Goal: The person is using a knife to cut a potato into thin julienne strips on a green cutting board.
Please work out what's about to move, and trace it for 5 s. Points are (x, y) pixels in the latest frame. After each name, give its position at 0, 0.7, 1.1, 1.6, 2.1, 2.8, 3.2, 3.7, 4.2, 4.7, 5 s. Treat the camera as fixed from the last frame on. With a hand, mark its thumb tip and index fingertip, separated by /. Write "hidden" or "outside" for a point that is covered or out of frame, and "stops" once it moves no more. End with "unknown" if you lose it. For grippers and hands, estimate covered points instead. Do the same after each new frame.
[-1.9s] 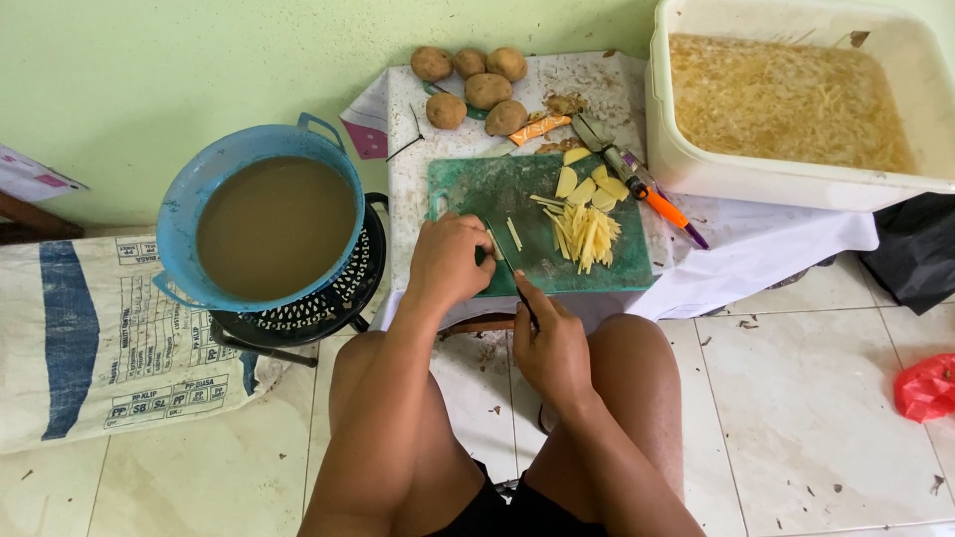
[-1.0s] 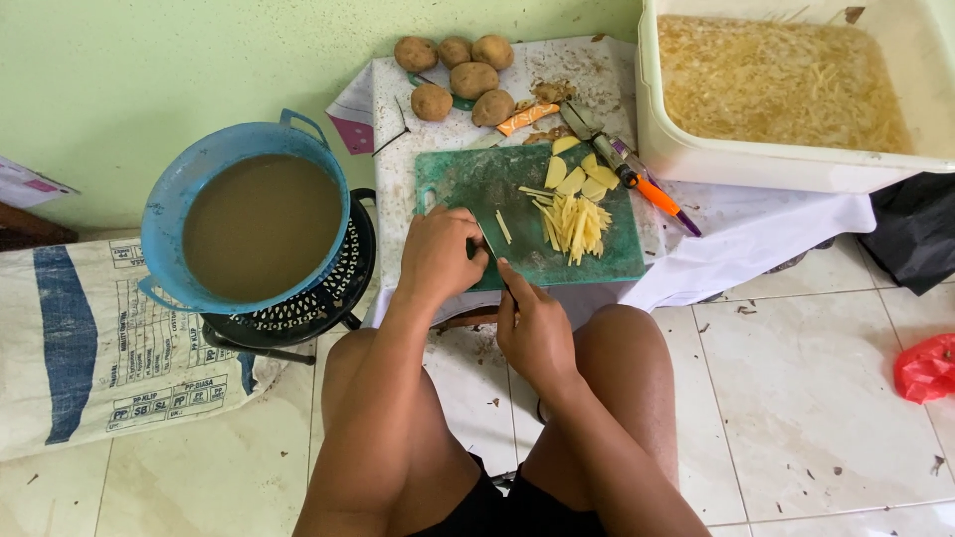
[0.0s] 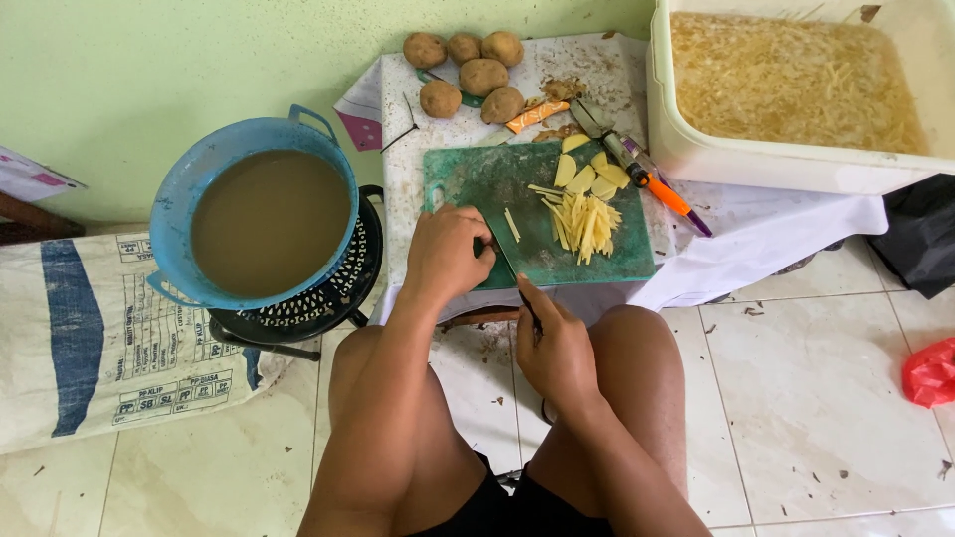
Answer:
right hand: (529, 313)/(518, 276) (524, 300)/(511, 265) (526, 311)/(518, 276) (527, 307)/(516, 270) (524, 306)/(514, 269) (525, 308)/(515, 271) (525, 305)/(513, 271) (525, 303)/(512, 267) (524, 301)/(511, 264) (538, 303)/(527, 268) (543, 299)/(533, 263)

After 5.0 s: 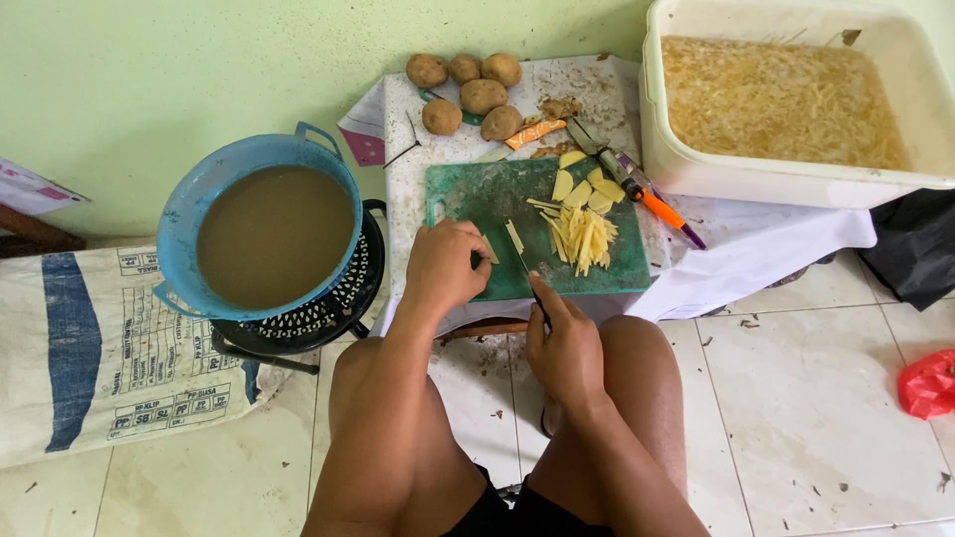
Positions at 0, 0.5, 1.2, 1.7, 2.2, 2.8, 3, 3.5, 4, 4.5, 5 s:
black-handled kitchen knife: (527, 274) (510, 277) stops
right hand: (541, 307)/(531, 273) (523, 316)/(512, 279) (521, 317)/(508, 280) (515, 307)/(504, 274) (518, 316)/(508, 281) stops

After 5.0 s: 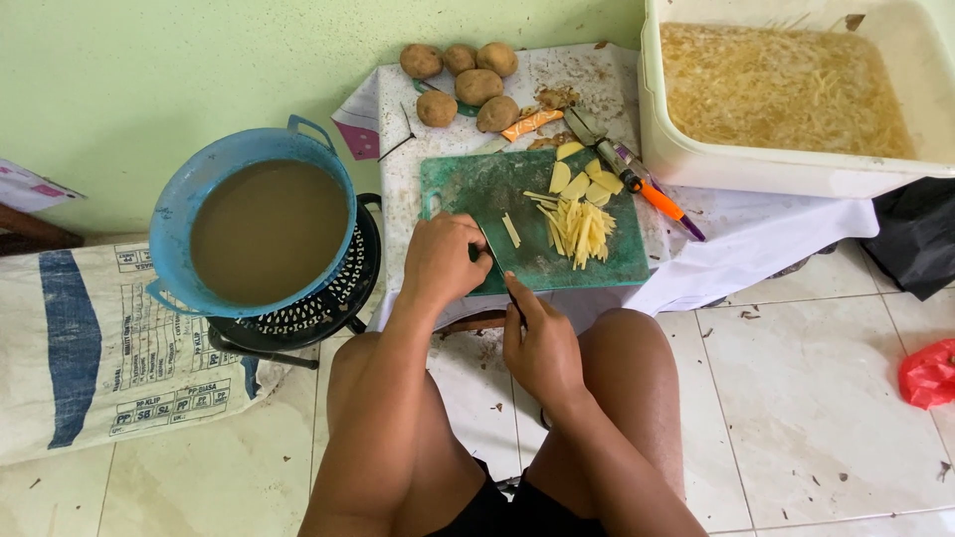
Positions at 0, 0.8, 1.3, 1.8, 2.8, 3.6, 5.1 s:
black-handled kitchen knife: (503, 270) (524, 267) (506, 273) (501, 271) (499, 268) (517, 270) (507, 287)
right hand: (516, 310)/(505, 274) (534, 302)/(525, 265) (518, 310)/(507, 272) (515, 312)/(504, 274) (514, 307)/(503, 271) (528, 309)/(518, 273) (522, 330)/(511, 293)

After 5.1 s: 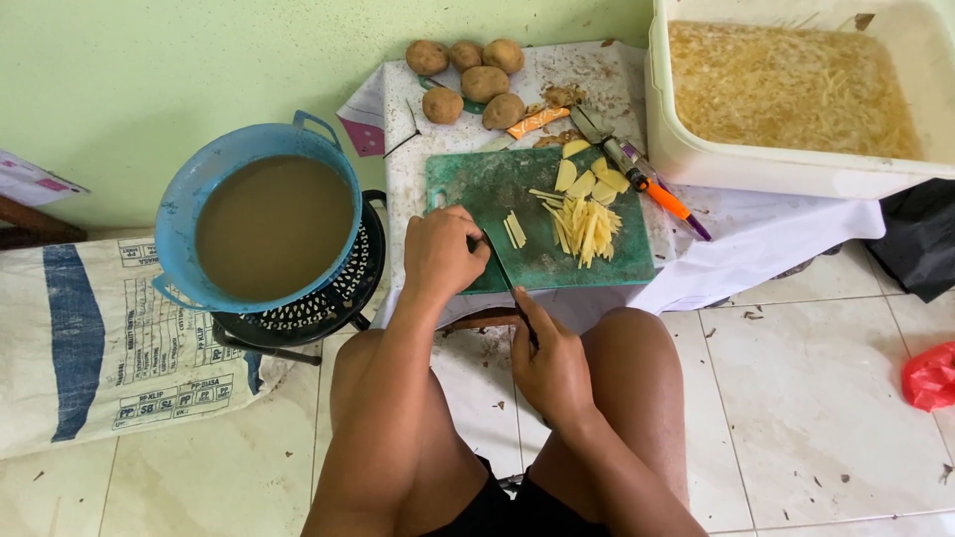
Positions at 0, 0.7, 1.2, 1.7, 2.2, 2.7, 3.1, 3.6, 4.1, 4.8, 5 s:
black-handled kitchen knife: (510, 285) (507, 286) (538, 274) (557, 270) (548, 272) (579, 256) (582, 257) (601, 255) (599, 255) (529, 267) (527, 270)
small bunch of thin potato strips: (513, 230) (513, 230) (525, 226) (549, 221) hidden hidden hidden hidden hidden hidden hidden
half-round yellow potato slice: (575, 148) (575, 148) (575, 148) (575, 148) (575, 148) (575, 148) (575, 148) (569, 142) (565, 137) (496, 240) (497, 238)
left hand: (479, 245)/(480, 240) (445, 224)/(453, 220) (462, 230)/(467, 221) (467, 230)/(472, 220) (468, 231)/(473, 221) (477, 231)/(480, 223) (488, 221)/(487, 211) (566, 144)/(554, 162) (555, 139)/(550, 156) (489, 247)/(487, 239) (486, 242)/(486, 233)
right hand: (525, 328)/(514, 291) (520, 324)/(510, 287) (548, 314)/(544, 278) (566, 308)/(565, 273) (557, 306)/(560, 271) (590, 293)/(576, 268) (587, 297)/(578, 267) (603, 295)/(593, 265) (606, 293)/(590, 263) (542, 307)/(538, 279) (540, 305)/(538, 273)

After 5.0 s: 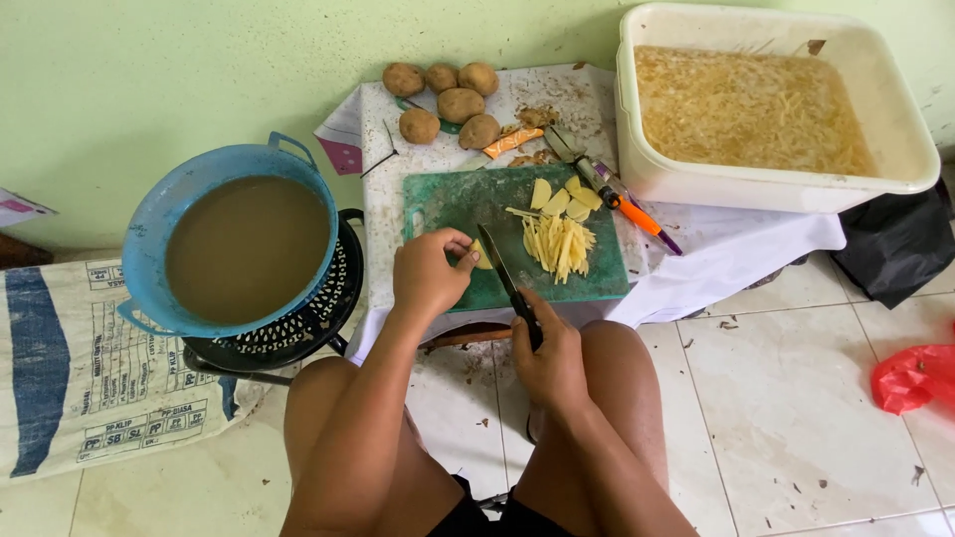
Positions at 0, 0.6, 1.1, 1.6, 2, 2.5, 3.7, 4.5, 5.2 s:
black-handled kitchen knife: (510, 286) (504, 283) (498, 279) stops
right hand: (524, 320)/(521, 289) (518, 321)/(510, 286) (515, 322)/(503, 281) stops

